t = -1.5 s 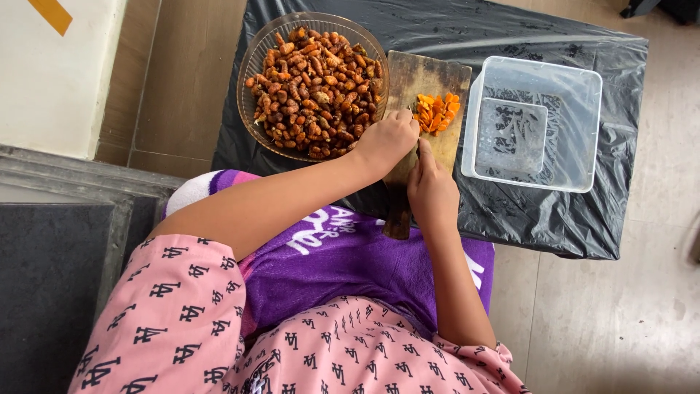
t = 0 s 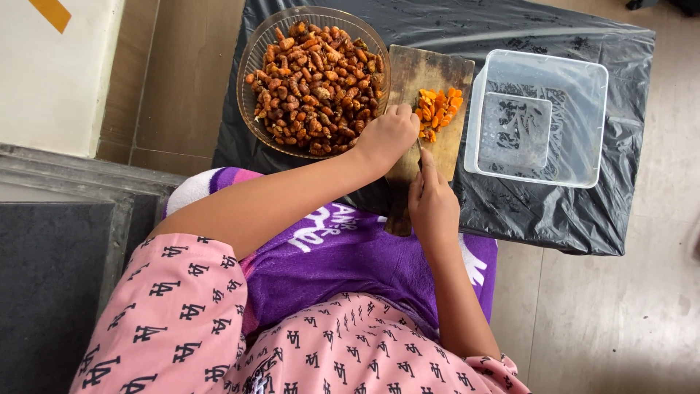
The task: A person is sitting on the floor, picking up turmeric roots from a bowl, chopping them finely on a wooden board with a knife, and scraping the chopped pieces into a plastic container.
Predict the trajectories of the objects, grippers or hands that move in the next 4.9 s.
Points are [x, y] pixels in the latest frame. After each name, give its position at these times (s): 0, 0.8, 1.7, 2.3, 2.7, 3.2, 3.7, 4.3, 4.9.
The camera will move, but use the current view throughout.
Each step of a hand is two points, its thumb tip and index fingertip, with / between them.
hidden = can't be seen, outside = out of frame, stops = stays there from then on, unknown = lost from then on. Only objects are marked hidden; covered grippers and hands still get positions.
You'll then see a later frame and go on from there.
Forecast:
left hand: [397, 118]/[400, 134] [399, 117]/[400, 132] [400, 118]/[400, 132] [400, 118]/[400, 132] [399, 119]/[400, 131] [397, 117]/[398, 130] [400, 117]/[400, 133] [399, 124]/[398, 121] [395, 118]/[397, 120]

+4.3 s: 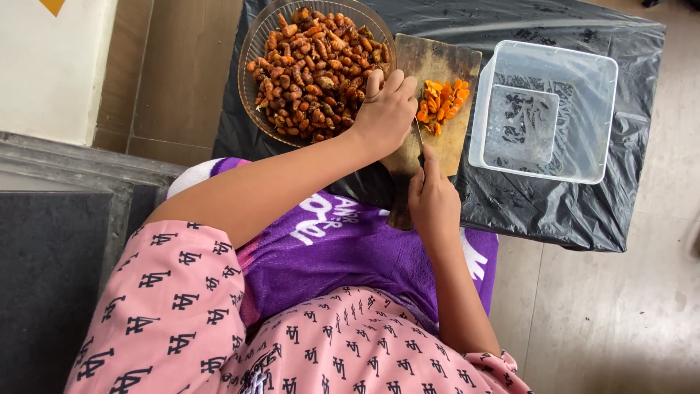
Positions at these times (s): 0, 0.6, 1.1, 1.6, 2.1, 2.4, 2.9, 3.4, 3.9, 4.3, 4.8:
small knife with black handle: [420, 146] [418, 142] [420, 148] [420, 150] [440, 151] [456, 153] [455, 151] [448, 144] [447, 145] stops
pile of chopped orange turmeric: [442, 103] [442, 103] [442, 103] [442, 103] [442, 103] [450, 100] [452, 99] [457, 95] [444, 92] stops
left hand: [405, 116]/[405, 113] [401, 109]/[403, 111] [402, 112]/[404, 110] [401, 109]/[403, 106] [419, 97]/[425, 89] [430, 142]/[447, 89] [421, 103]/[453, 68] [452, 105]/[458, 79] [429, 40]/[449, 42] [339, 61]/[350, 67] [322, 55]/[350, 46]
right hand: [420, 174]/[429, 147] [418, 171]/[427, 144] [422, 178]/[429, 151] [422, 181]/[427, 150] [442, 177]/[445, 156] [455, 173]/[459, 155] [451, 173]/[458, 156] [450, 178]/[450, 141] [448, 177]/[451, 147] [447, 175]/[455, 149] [446, 177]/[450, 152]

